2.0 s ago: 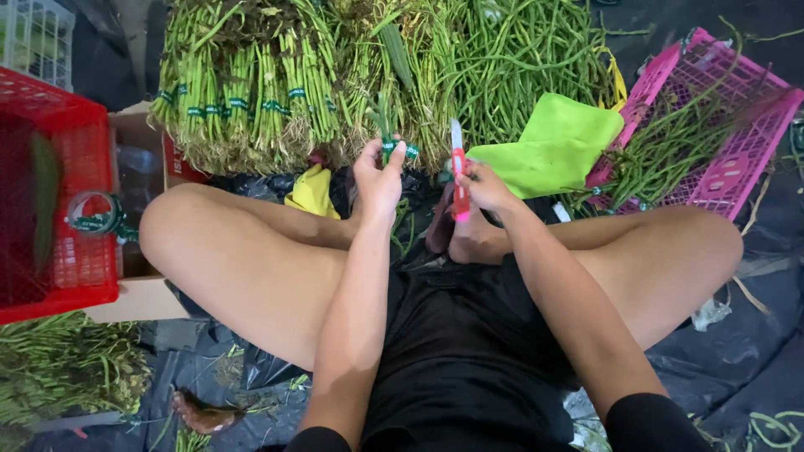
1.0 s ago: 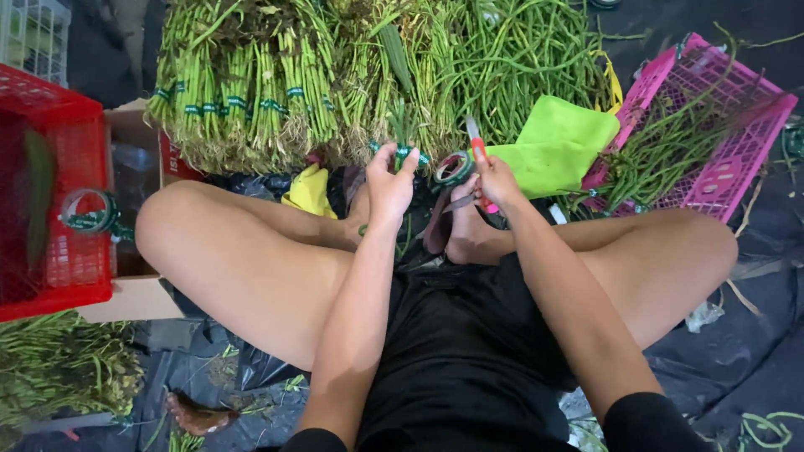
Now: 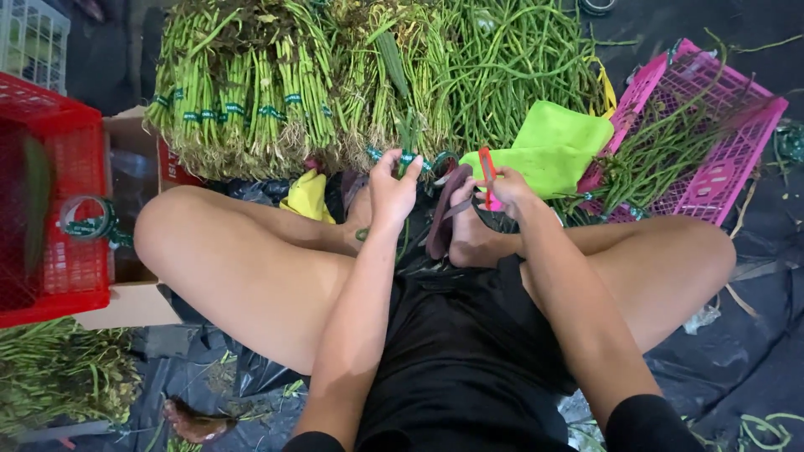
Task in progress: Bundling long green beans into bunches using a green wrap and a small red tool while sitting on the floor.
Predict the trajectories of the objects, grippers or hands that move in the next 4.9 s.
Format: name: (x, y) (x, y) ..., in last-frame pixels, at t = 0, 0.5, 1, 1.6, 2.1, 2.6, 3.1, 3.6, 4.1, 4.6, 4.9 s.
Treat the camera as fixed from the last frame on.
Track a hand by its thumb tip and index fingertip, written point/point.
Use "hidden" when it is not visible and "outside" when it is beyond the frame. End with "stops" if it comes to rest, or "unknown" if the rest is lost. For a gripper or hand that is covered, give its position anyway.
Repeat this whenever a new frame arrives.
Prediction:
red and pink utility knife: (489, 177) (435, 123) (414, 122) stops
taped bunch of long green beans: (404, 186) (411, 188) (432, 181) (453, 187) (461, 190) (462, 190) (466, 190) (464, 186) (459, 189) (465, 182) (466, 181)
left hand: (419, 156)/(409, 152) (432, 165)/(417, 159) (452, 162)/(433, 151) (439, 155)/(417, 136) (432, 153)/(431, 152) (436, 154)/(434, 153) (441, 154)/(438, 153) (449, 155)/(446, 157) (440, 155)/(439, 157) (437, 161)/(433, 160) (439, 165)/(431, 161)
right hand: (488, 184)/(494, 170) (481, 143)/(496, 126) (449, 176)/(454, 170) (455, 164)/(441, 161) (463, 153)/(446, 173) (469, 161)/(454, 173) (473, 161)/(467, 178) (469, 157)/(453, 164) (459, 160)/(453, 161) (450, 167)/(453, 163) (446, 168)/(448, 160)

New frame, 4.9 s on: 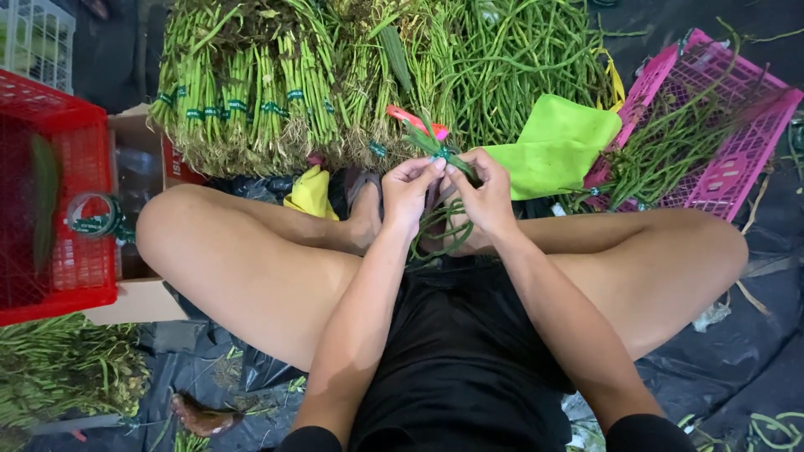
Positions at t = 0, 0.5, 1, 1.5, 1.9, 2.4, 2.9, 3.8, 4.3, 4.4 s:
taped bunch of long green beans: (467, 181) (474, 176) (472, 172) (460, 175) (452, 177) (410, 188) (407, 192) (409, 191) (419, 185) (422, 190)
lime green cloth: (554, 148) (554, 148) (554, 148) (554, 148) (554, 148) (554, 148) (554, 148) (540, 135) (451, 147) (445, 174)
left hand: (440, 165)/(433, 161) (453, 169)/(447, 153) (448, 167)/(454, 152) (436, 161)/(436, 155) (438, 159)/(435, 162) (388, 144)/(401, 180) (407, 152)/(400, 161) (415, 158)/(410, 163) (448, 168)/(437, 164) (447, 176)/(443, 179)
right hand: (448, 167)/(449, 160) (457, 159)/(456, 141) (461, 163)/(458, 141) (444, 174)/(445, 155) (441, 180)/(437, 163) (420, 213)/(427, 198) (481, 178)/(498, 172) (549, 139)/(559, 152) (458, 210)/(473, 202) (437, 237)/(462, 235)

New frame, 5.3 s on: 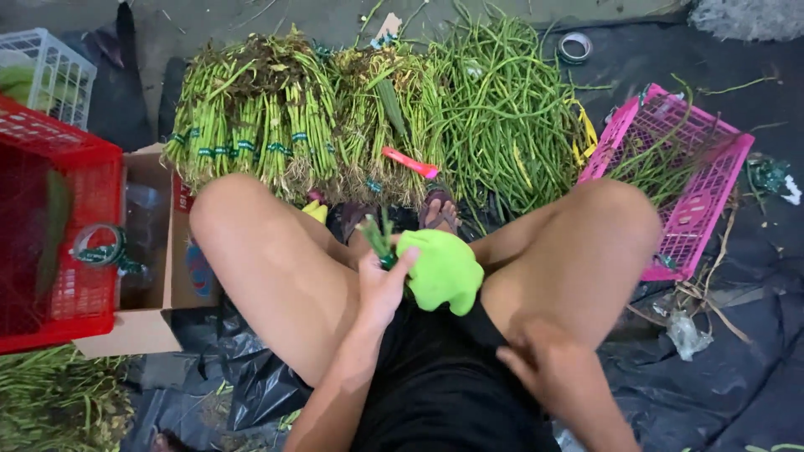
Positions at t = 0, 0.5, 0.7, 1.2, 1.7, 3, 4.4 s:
taped bunch of long green beans: (386, 254) (380, 252) (372, 256) (413, 259) (410, 192) (399, 205) (414, 204)
lime green cloth: (441, 269) (424, 264) (415, 264) (411, 274) (458, 195) (442, 201) (442, 222)
left hand: (412, 254)/(407, 242) (407, 246)/(400, 235) (405, 244)/(393, 235) (456, 258)/(443, 241) (437, 166)/(432, 167) (409, 179)/(414, 200) (434, 188)/(434, 206)
right hand: (508, 358)/(518, 345) (524, 322)/(517, 302) (502, 238)/(504, 243) (471, 236)/(472, 222) (461, 147)/(469, 158) (479, 164)/(471, 160) (465, 193)/(446, 166)

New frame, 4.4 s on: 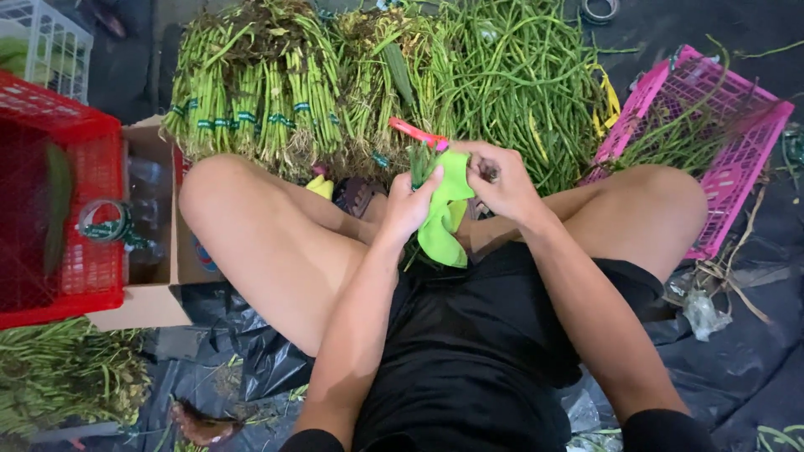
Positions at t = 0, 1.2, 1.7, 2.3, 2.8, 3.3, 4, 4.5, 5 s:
taped bunch of long green beans: (418, 188) (444, 193) (451, 204) (458, 195) (435, 187) (430, 197) (433, 186) (408, 170) (410, 178)
lime green cloth: (447, 207) (458, 159) (464, 170) (476, 163) (520, 149) (452, 184) (450, 209) (445, 217) (448, 222)
left hand: (439, 172)/(438, 191) (440, 183)/(457, 161) (455, 189)/(469, 161) (467, 181)/(464, 160) (423, 169)/(441, 162) (445, 177)/(437, 169) (447, 175)/(437, 179) (413, 163)/(410, 171) (426, 172)/(427, 190)
right hand: (471, 178)/(451, 148) (453, 166)/(459, 147) (477, 159)/(470, 144) (496, 142)/(493, 124) (529, 134)/(539, 111) (467, 191)/(448, 160) (446, 206)/(443, 200) (447, 212)/(456, 216) (438, 215)/(456, 221)

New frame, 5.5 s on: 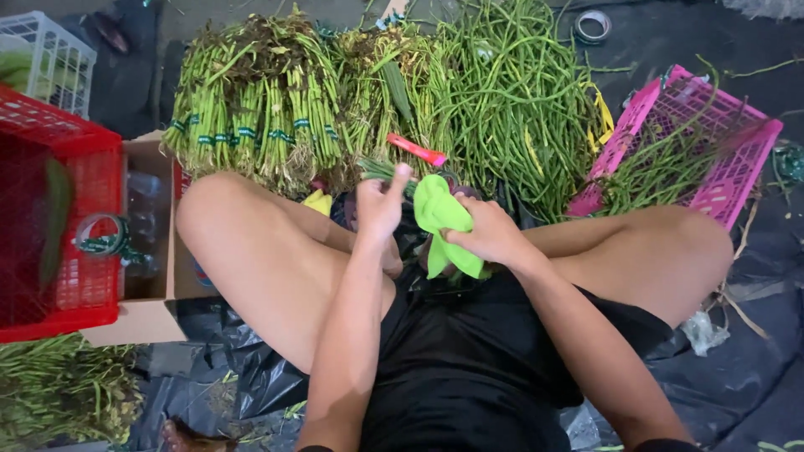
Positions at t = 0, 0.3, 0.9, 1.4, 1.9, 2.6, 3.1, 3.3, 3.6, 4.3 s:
taped bunch of long green beans: (404, 186) (389, 183) (384, 203) (381, 199) (380, 184) (378, 185) (394, 183) (389, 183) (343, 180) (470, 226)
lime green cloth: (443, 227) (435, 226) (435, 237) (435, 237) (433, 232) (468, 199) (515, 184) (574, 165) (584, 170) (489, 190)
left hand: (407, 168)/(411, 180) (368, 151)/(379, 160) (364, 177)/(382, 196) (322, 149)/(337, 173) (378, 172)/(393, 184) (297, 159)/(311, 167) (291, 162)/(308, 180) (278, 160)/(298, 181) (339, 154)/(361, 171) (484, 245)/(487, 207)
right hand: (445, 238)/(456, 219) (438, 242)/(449, 210) (435, 243)/(427, 223) (437, 256)/(428, 235) (426, 237)/(435, 222) (475, 212)/(488, 188) (527, 193)/(537, 166) (589, 155)/(607, 144) (600, 166)/(617, 131) (498, 189)/(496, 163)

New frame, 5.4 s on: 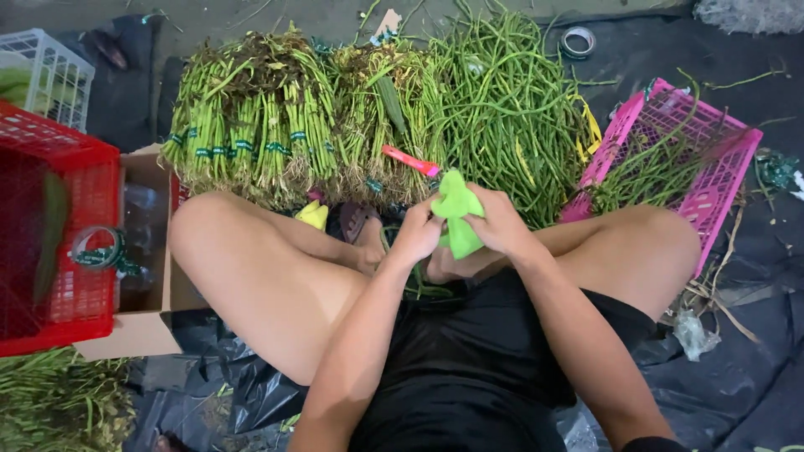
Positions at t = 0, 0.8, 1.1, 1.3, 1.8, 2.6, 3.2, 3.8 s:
taped bunch of long green beans: (430, 241) (428, 211) (413, 207) (405, 206) (447, 224) (446, 214) (449, 215) (456, 201)
lime green cloth: (459, 213) (463, 209) (460, 204) (459, 202) (497, 186) (456, 209) (463, 205) (481, 205)
left hand: (446, 207)/(456, 207) (459, 199)/(450, 195) (432, 181)/(430, 204) (418, 178)/(421, 206) (481, 205)/(470, 222) (463, 204)/(467, 197) (454, 220)/(457, 203) (463, 199)/(457, 186)
right hand: (462, 218)/(461, 203) (445, 221)/(448, 182) (477, 205)/(479, 185) (487, 188)/(492, 181) (515, 162)/(513, 164) (486, 193)/(470, 181) (477, 188)/(480, 174) (483, 174)/(480, 173)

